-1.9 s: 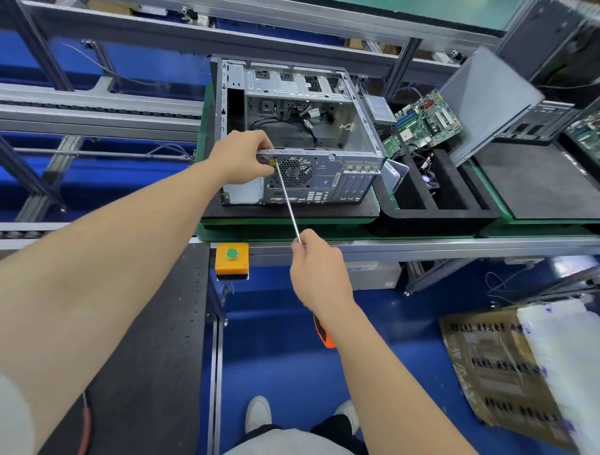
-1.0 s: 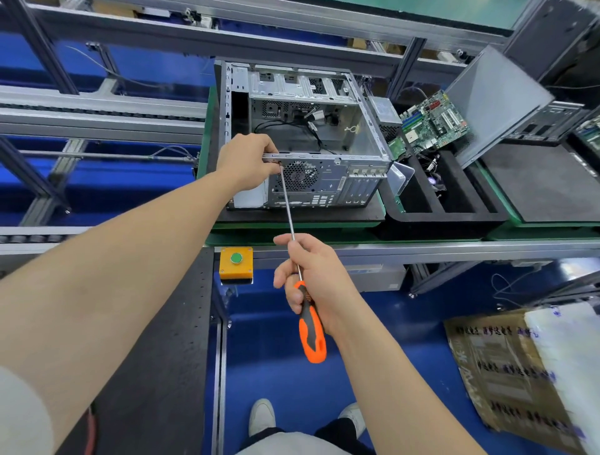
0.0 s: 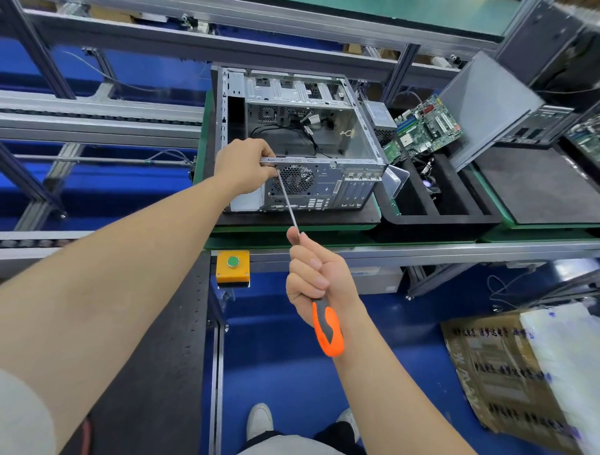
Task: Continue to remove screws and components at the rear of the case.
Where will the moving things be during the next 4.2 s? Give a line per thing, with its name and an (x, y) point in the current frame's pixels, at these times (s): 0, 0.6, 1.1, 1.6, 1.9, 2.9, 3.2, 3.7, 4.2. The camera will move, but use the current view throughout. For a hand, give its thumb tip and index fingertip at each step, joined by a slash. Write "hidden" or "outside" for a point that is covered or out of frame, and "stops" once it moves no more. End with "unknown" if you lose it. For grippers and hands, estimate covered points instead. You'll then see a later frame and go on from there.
long screwdriver with orange and black handle: (307, 263) (306, 249) (324, 264) (301, 269) (304, 250) (303, 268) (309, 246) (311, 262) (304, 267)
right hand: (296, 240)/(283, 236) (309, 247)/(309, 260) (302, 238)/(294, 240) (298, 247)/(290, 261) (304, 247)/(308, 261) (300, 249)/(286, 254) (316, 251)/(317, 257) (294, 239)/(278, 227) (304, 245)/(291, 250)

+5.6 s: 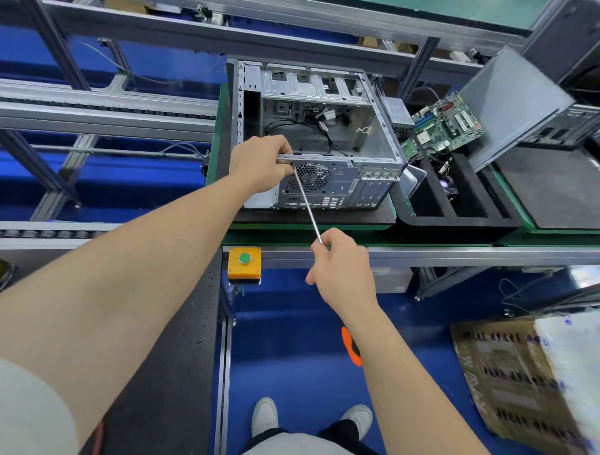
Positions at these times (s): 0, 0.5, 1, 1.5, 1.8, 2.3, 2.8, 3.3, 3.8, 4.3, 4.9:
long screwdriver with orange and black handle: (328, 265) (325, 270) (326, 268) (329, 266) (327, 265) (325, 267) (331, 271) (335, 272) (337, 258) (410, 226) (466, 216)
left hand: (293, 164)/(287, 154) (293, 164)/(287, 156) (295, 163)/(287, 155) (294, 163)/(287, 155) (278, 166)/(279, 147) (294, 169)/(304, 171) (293, 168)/(301, 167) (293, 169)/(298, 170) (304, 181)/(307, 185) (401, 206)/(403, 208) (435, 203)/(432, 204)
right hand: (323, 243)/(318, 252) (315, 243)/(304, 255) (312, 240)/(300, 240) (323, 248)/(325, 254) (319, 247)/(321, 251) (315, 250)/(316, 254) (321, 257)/(323, 262) (326, 259)/(328, 265) (330, 247)/(331, 255) (406, 220)/(398, 228) (461, 208)/(454, 213)

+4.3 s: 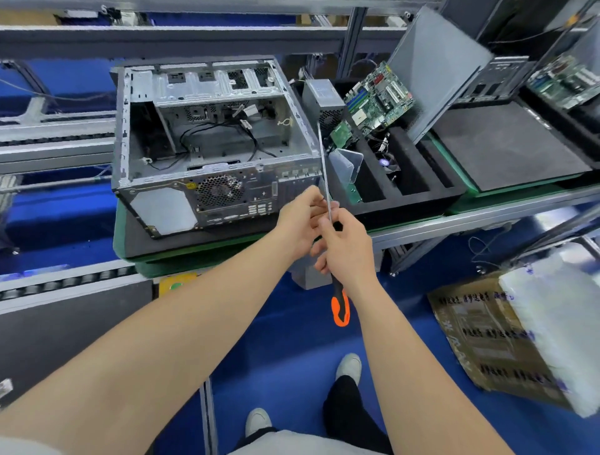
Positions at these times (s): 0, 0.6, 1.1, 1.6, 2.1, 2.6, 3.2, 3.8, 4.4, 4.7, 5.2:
long screwdriver with orange and black handle: (332, 226) (402, 196) (398, 192) (340, 176) (230, 232) (210, 304) (237, 310) (239, 309) (228, 311) (223, 310) (232, 289)
left hand: (324, 203)/(326, 205) (372, 187)/(368, 189) (365, 169)/(365, 179) (326, 107)/(336, 109) (218, 161)/(182, 113) (171, 216)/(159, 203) (211, 239)/(201, 217) (211, 239)/(201, 218) (216, 225)/(186, 181) (214, 220)/(184, 186) (212, 222)/(189, 189)
right hand: (326, 220)/(320, 230) (396, 189)/(390, 195) (394, 178)/(383, 189) (337, 150)/(325, 164) (221, 219)/(208, 238) (200, 290)/(196, 333) (228, 298)/(221, 332) (230, 296)/(223, 330) (222, 302)/(207, 309) (216, 293)/(202, 304) (239, 298)/(239, 303)

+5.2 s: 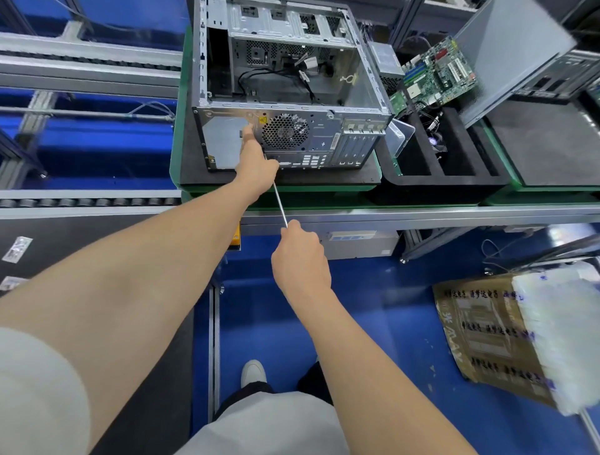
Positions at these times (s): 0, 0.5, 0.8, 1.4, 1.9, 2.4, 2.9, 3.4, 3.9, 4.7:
long screwdriver with orange and black handle: (286, 228) (282, 241) (280, 250) (293, 243) (292, 238) (291, 233) (297, 234) (302, 236) (291, 245) (304, 230)

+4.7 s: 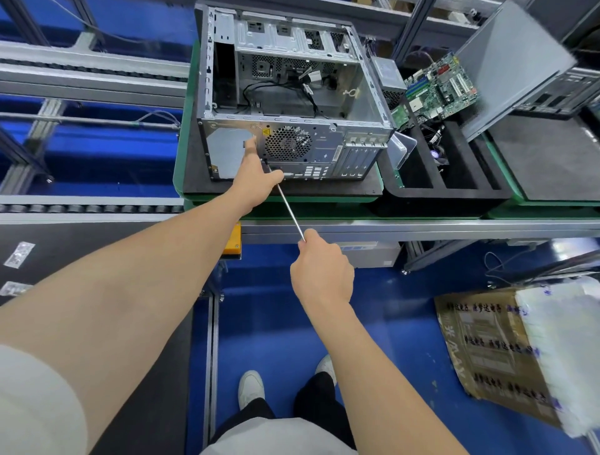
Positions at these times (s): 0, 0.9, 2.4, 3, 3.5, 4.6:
long screwdriver with orange and black handle: (305, 241) (290, 255) (290, 230) (289, 254) (291, 256) (294, 256)
right hand: (313, 249)/(310, 252) (287, 233)/(270, 237) (295, 234)/(293, 244) (281, 233)/(262, 224) (288, 237)/(275, 248) (289, 241)/(278, 244)

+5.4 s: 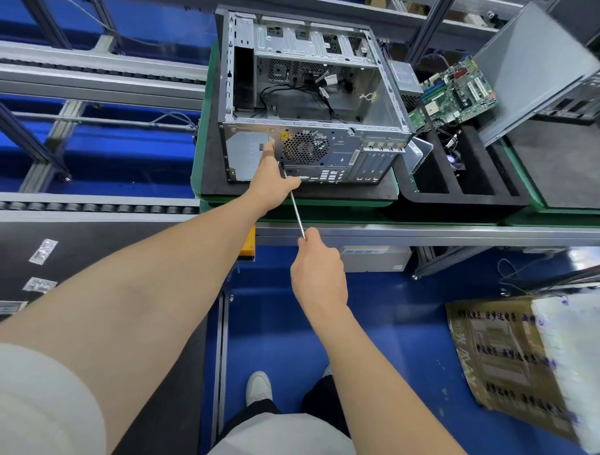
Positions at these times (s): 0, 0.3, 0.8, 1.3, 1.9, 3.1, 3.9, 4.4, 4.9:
long screwdriver with orange and black handle: (306, 240) (308, 261) (308, 263) (307, 260) (307, 261) (309, 273) (387, 229) (442, 207) (442, 198)
left hand: (296, 178)/(278, 146) (293, 174)/(274, 144) (293, 175)/(277, 146) (294, 180)/(276, 146) (280, 167)/(273, 144) (285, 184)/(271, 171) (382, 198)/(377, 198) (437, 179)/(435, 179) (426, 174)/(425, 174)
right hand: (307, 241)/(309, 251) (301, 238)/(285, 236) (305, 241)/(286, 234) (304, 243)/(293, 239) (308, 242)/(288, 244) (306, 261)/(294, 261) (388, 213)/(382, 211) (446, 186)/(440, 185) (442, 183)/(434, 181)

